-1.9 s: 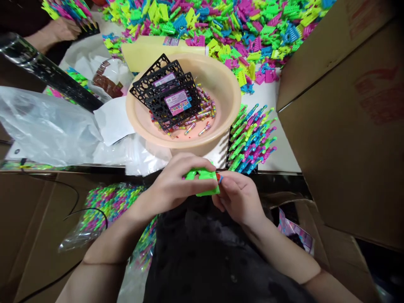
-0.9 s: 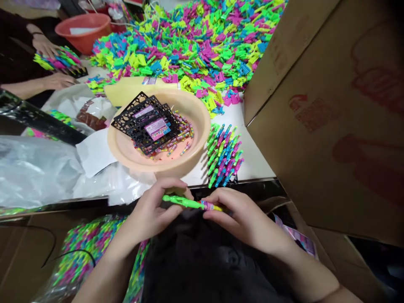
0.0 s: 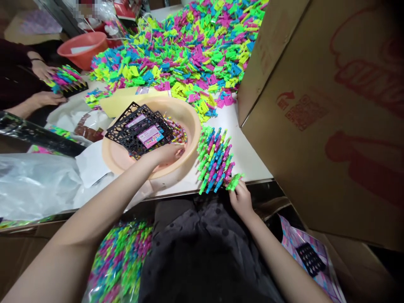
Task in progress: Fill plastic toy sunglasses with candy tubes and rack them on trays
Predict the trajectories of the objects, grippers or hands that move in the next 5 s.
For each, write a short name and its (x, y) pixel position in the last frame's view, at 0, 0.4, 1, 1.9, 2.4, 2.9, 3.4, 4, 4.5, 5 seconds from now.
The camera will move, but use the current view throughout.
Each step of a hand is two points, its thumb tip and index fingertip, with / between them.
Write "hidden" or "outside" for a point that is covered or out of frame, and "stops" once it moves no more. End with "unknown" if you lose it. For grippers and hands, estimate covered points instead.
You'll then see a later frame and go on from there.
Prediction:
green folded toy sunglasses: (234, 182) (228, 184) (216, 176) (216, 176) (216, 176) (216, 176) (216, 176) (216, 176) (216, 176) hidden
blue folded toy sunglasses: hidden hidden hidden (195, 118) (153, 186) (155, 178) (154, 181) (157, 182) (153, 180) (156, 187)
candy tube with red cap: hidden hidden (151, 161) (147, 168) (165, 174) (182, 184) (175, 186) (176, 185) (175, 184) (183, 188)
left hand: (181, 158)/(185, 154) (180, 153)/(180, 153) (152, 158)/(149, 142) (150, 173)/(148, 167) (162, 190)/(162, 174) (158, 179)/(156, 171) (155, 181)/(152, 175) (159, 182)/(162, 180) (155, 182)/(152, 178) (159, 187)/(154, 182)
right hand: (230, 187)/(222, 185) (227, 187)/(221, 186) (250, 159)/(240, 159) (201, 112)/(194, 111) (160, 178)/(153, 174) (177, 189)/(179, 185) (172, 191)/(170, 186) (173, 189)/(169, 186) (172, 190)/(169, 185) (176, 190)/(178, 187)

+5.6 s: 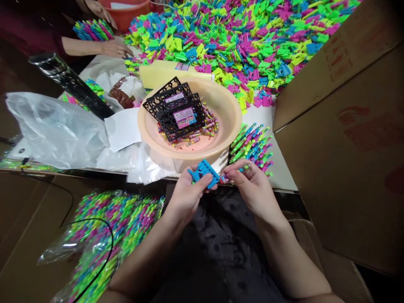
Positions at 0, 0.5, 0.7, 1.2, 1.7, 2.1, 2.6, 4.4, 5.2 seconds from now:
blue folded toy sunglasses: (205, 174) (200, 180) (197, 197) (189, 198) (203, 197) (221, 207) (244, 197) (283, 135) (274, 132)
candy tube with red cap: (232, 174) (248, 184) (260, 201) (247, 202) (259, 210) (270, 208) (278, 206) hidden hidden
left hand: (217, 173)/(203, 170) (227, 180)/(215, 175) (231, 194)/(228, 181) (224, 198)/(224, 185) (235, 200)/(231, 185) (252, 209)/(242, 194) (251, 203)/(241, 197) (204, 148)/(203, 150) (223, 135)/(216, 121)
right hand: (229, 170)/(229, 171) (237, 180)/(234, 171) (242, 193)/(224, 173) (238, 191)/(212, 196) (252, 199)/(221, 194) (261, 192)/(233, 199) (267, 208)/(259, 174) (261, 143)/(258, 142) (261, 144)/(254, 142)

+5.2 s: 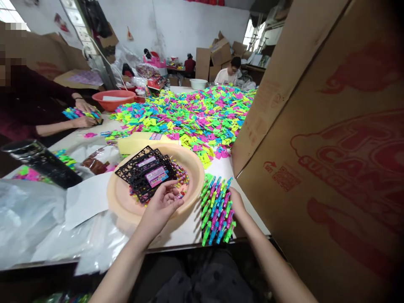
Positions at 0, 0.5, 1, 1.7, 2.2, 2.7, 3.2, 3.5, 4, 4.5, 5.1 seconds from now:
green folded toy sunglasses: hidden hidden hidden (163, 218) (172, 231) (174, 251) (176, 254) (175, 257) (168, 261) (162, 264) (154, 271)
candy tube with red cap: (177, 196) (132, 227) (136, 237) (173, 225) (194, 229) (191, 243) (190, 248) (186, 251) (182, 256) (176, 258) (182, 251)
left hand: (183, 198)/(179, 185) (131, 227)/(143, 220) (135, 235)/(147, 229) (175, 230)/(180, 225) (177, 234)/(164, 210) (173, 259)/(169, 263) (170, 269)/(173, 270) (168, 271)/(171, 275) (159, 278)/(165, 280) (155, 281)/(158, 284) (150, 286)/(154, 286)
right hand: (225, 193)/(220, 191) (225, 189)/(223, 188) (206, 171)/(211, 170) (177, 226)/(168, 213) (192, 233)/(192, 227) (191, 244)/(184, 245) (191, 246)/(182, 251) (189, 248)/(181, 254) (185, 255)/(177, 257) (176, 257)/(170, 267) (181, 249)/(178, 277)

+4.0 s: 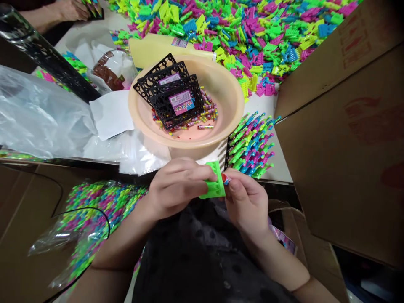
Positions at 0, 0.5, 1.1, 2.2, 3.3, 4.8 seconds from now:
green folded toy sunglasses: (211, 181) (203, 182) (193, 186) (197, 202) (184, 179) (189, 176)
candy tube with red cap: (226, 180) (217, 180) (220, 176) (216, 200) (213, 165) (231, 159)
left hand: (203, 193)/(208, 195) (197, 194)/(199, 197) (191, 196)/(194, 197) (199, 208)/(210, 214) (194, 179)/(192, 176) (199, 173)/(194, 175)
right hand: (229, 180)/(220, 180) (218, 180)/(208, 186) (222, 174)/(213, 194) (213, 203)/(228, 223) (214, 158)/(210, 165) (227, 156)/(229, 155)

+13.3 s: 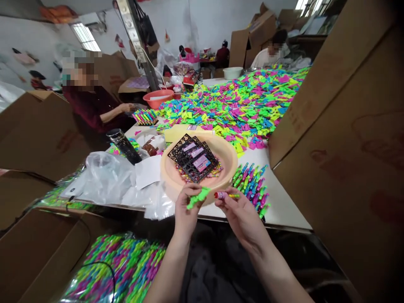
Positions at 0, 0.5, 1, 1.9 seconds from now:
green folded toy sunglasses: (198, 198) (203, 205) (203, 198) (200, 206)
left hand: (203, 196)/(199, 194) (204, 210)/(207, 202) (203, 199)/(210, 196) (200, 208)/(208, 205)
right hand: (225, 197)/(226, 193) (219, 191)/(216, 191) (222, 187)/(218, 189) (222, 201)/(219, 198)

